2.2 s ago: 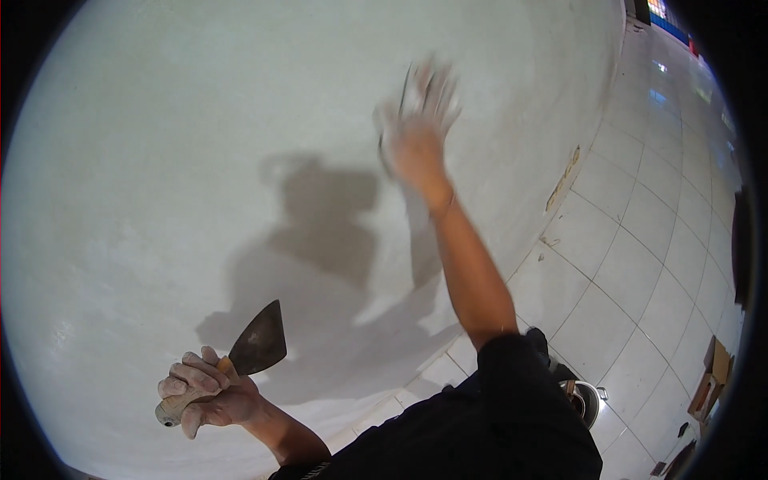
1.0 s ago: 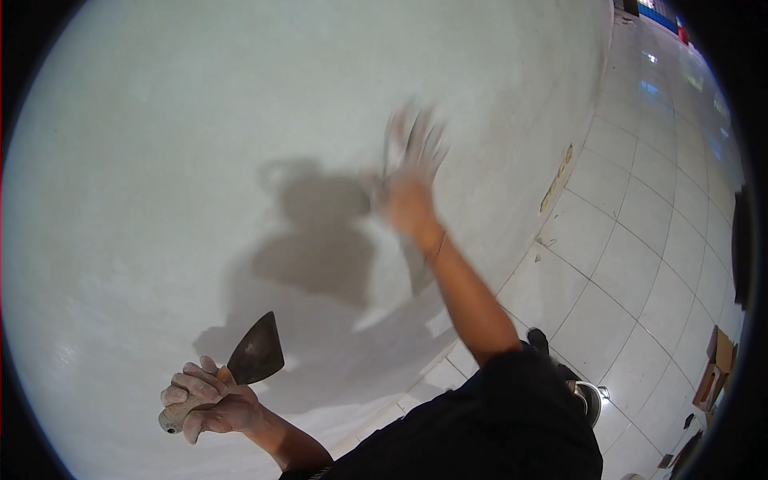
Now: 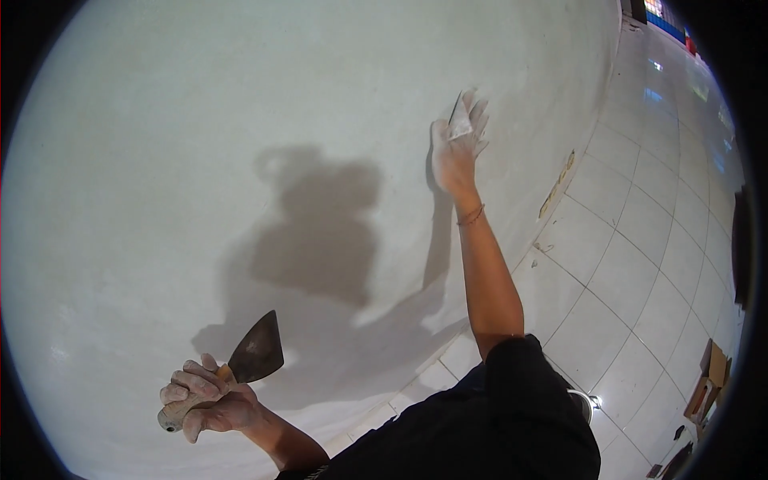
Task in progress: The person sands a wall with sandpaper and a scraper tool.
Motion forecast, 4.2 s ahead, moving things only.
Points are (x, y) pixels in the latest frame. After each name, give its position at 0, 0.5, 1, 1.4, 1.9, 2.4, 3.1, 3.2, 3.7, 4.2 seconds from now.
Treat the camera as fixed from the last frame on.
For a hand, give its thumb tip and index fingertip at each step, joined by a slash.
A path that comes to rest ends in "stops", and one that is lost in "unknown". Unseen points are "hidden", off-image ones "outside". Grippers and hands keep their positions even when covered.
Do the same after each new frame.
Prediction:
metal scraper with wooden handle: (226, 374) (227, 373) (222, 385) (230, 378) (243, 143) (249, 151) (262, 206) (259, 214) (352, 121) (382, 40)
pale dusty sandpaper sheet: (462, 118) (517, 73) (392, 103) (368, 115) (400, 47) outside (407, 12) outside outside outside
left hand: (185, 432)/(183, 388) (185, 429)/(185, 386) (182, 441)/(181, 397) (185, 447)/(189, 398) (162, 281)/(159, 178) (163, 287)/(168, 188) (186, 325)/(193, 241) (186, 342)/(188, 254) (300, 257)/(267, 157) (391, 1)/(274, 38)
right hand: (424, 126)/(469, 95) (494, 71)/(515, 56) (352, 137)/(377, 80) (352, 125)/(380, 56) (370, 107)/(376, 22) (375, 60)/outside (379, 80)/(367, 6) outside outside outside

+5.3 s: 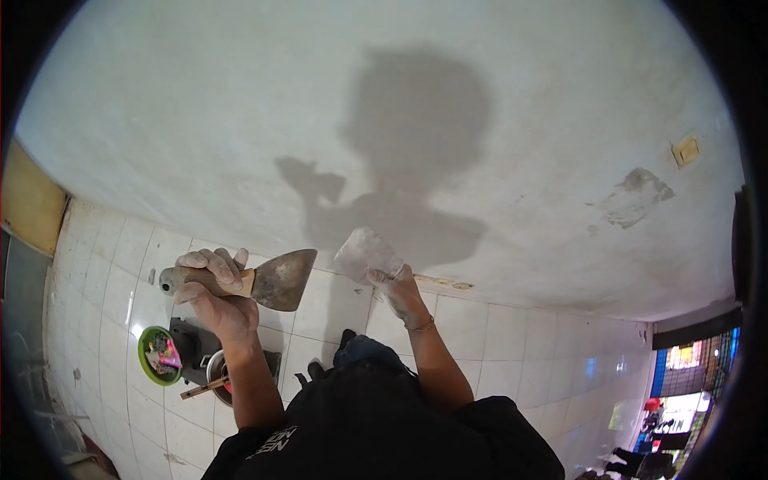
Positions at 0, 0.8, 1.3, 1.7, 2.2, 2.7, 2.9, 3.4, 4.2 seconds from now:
metal scraper with wooden handle: (244, 282) (219, 377) (314, 448) (263, 462) (197, 401) (153, 306) (134, 288) (115, 297) (160, 303)
pale dusty sandpaper sheet: (367, 257) (299, 354) (277, 413) (368, 420) (196, 352) (145, 277) (124, 255) (102, 271) (150, 286)
left hand: (176, 298)/(205, 260) (179, 364)/(205, 347) (335, 467)/(318, 437) (276, 476)/(273, 448) (204, 394)/(207, 388) (157, 289)/(160, 295) (136, 270)/(140, 275) (110, 285)/(112, 288) (160, 294)/(164, 298)
right hand: (369, 270)/(368, 253) (313, 354)/(309, 341) (319, 421)/(309, 401) (383, 395)/(376, 380) (224, 360)/(209, 332) (162, 266)/(158, 262) (147, 251)/(146, 251) (132, 229)/(134, 231) (165, 278)/(160, 276)

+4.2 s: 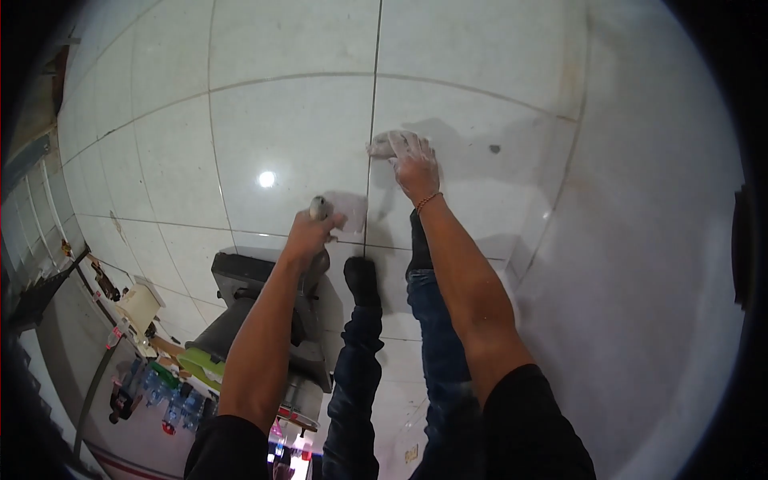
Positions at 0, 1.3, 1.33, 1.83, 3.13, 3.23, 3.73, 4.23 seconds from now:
metal scraper with wooden handle: (318, 228) outside outside outside outside outside outside outside
pale dusty sandpaper sheet: (346, 212) hidden hidden hidden outside stops
worn sandpaper with blue-printed backing: (388, 146) outside outside outside outside outside outside outside
left hand: (340, 216)/(336, 220) outside outside outside outside outside outside outside
right hand: (397, 157)/(398, 132) outside outside outside outside outside outside outside

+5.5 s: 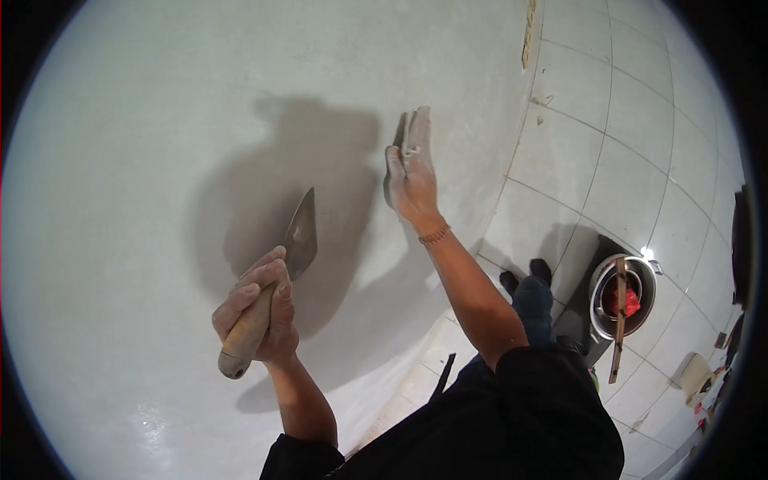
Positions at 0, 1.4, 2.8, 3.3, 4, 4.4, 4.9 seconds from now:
metal scraper with wooden handle: (274, 282) (289, 219) (241, 227) (232, 232) (241, 223) (248, 194) (406, 155)
worn sandpaper with blue-printed backing: (409, 134) (433, 73) (405, 135) (404, 164) (461, 120) (444, 123) (426, 197)
left hand: (284, 292)/(249, 289) (269, 242)/(226, 233) (221, 234)/(175, 242) (212, 243)/(169, 250) (238, 219)/(199, 230) (241, 188)/(206, 191) (408, 150)/(387, 144)
right hand: (396, 160)/(418, 127) (371, 129)/(397, 98) (369, 143)/(414, 108) (365, 183)/(407, 148) (424, 142)/(453, 129) (392, 151)/(428, 116) (407, 190)/(434, 164)

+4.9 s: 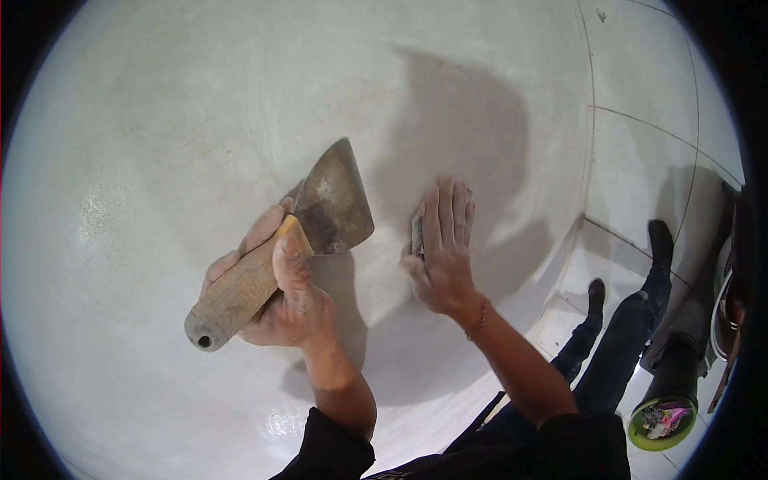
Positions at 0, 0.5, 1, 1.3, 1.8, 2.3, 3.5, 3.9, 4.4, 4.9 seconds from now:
metal scraper with wooden handle: (288, 240) (270, 261) (247, 266) (244, 266) (260, 261) (254, 250) (174, 291) (153, 299) (144, 323) (149, 333)
worn sandpaper with blue-printed backing: (434, 223) (399, 89) (392, 176) (391, 193) (409, 209) (372, 119) (328, 173) (283, 129) (271, 223) (221, 176)
left hand: (282, 234)/(237, 254) (240, 275)/(213, 289) (215, 276)/(195, 290) (212, 272)/(197, 286) (239, 267)/(222, 285) (230, 258)/(217, 278) (146, 298)/(147, 287) (129, 312)/(134, 302) (120, 329)/(127, 319) (124, 344)/(129, 329)
right hand: (394, 227)/(439, 155) (351, 168)/(372, 81) (334, 219)/(355, 135) (344, 233)/(361, 149) (360, 254)/(381, 178) (338, 192)/(342, 123) (301, 229)/(276, 175) (282, 225)/(253, 180) (254, 266)/(222, 223) (204, 243)/(185, 185)

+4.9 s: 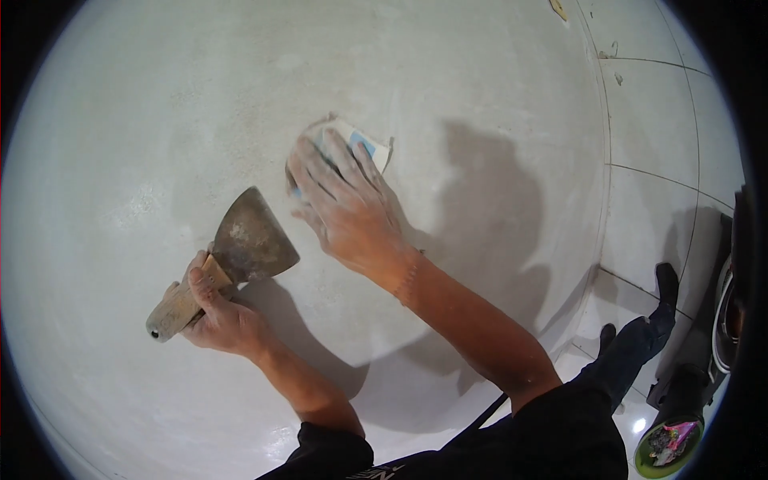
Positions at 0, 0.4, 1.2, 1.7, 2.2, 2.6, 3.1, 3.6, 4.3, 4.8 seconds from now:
metal scraper with wooden handle: (218, 268) (209, 274) (208, 270) (232, 251) (237, 244) (235, 256) (236, 251) (236, 253) (235, 247) (383, 242)
worn sandpaper with blue-printed backing: (340, 154) (282, 154) (425, 186) (403, 184) (442, 131) (438, 193) (462, 155) (457, 174) (486, 237) (501, 243)
left hand: (190, 267)/(194, 260) (187, 274)/(188, 261) (178, 281)/(182, 269) (207, 251)/(211, 244) (210, 250)/(208, 241) (210, 254)/(209, 245) (210, 254)/(210, 245) (210, 250)/(211, 243) (206, 250)/(209, 241) (372, 236)/(355, 237)
right hand: (305, 202)/(308, 151) (279, 223)/(265, 185) (381, 238)/(371, 211) (373, 222)/(392, 168) (393, 189)/(419, 138) (392, 218)/(425, 165) (405, 199)/(440, 153) (403, 206)/(434, 157) (445, 262)/(476, 223) (465, 266)/(492, 232)

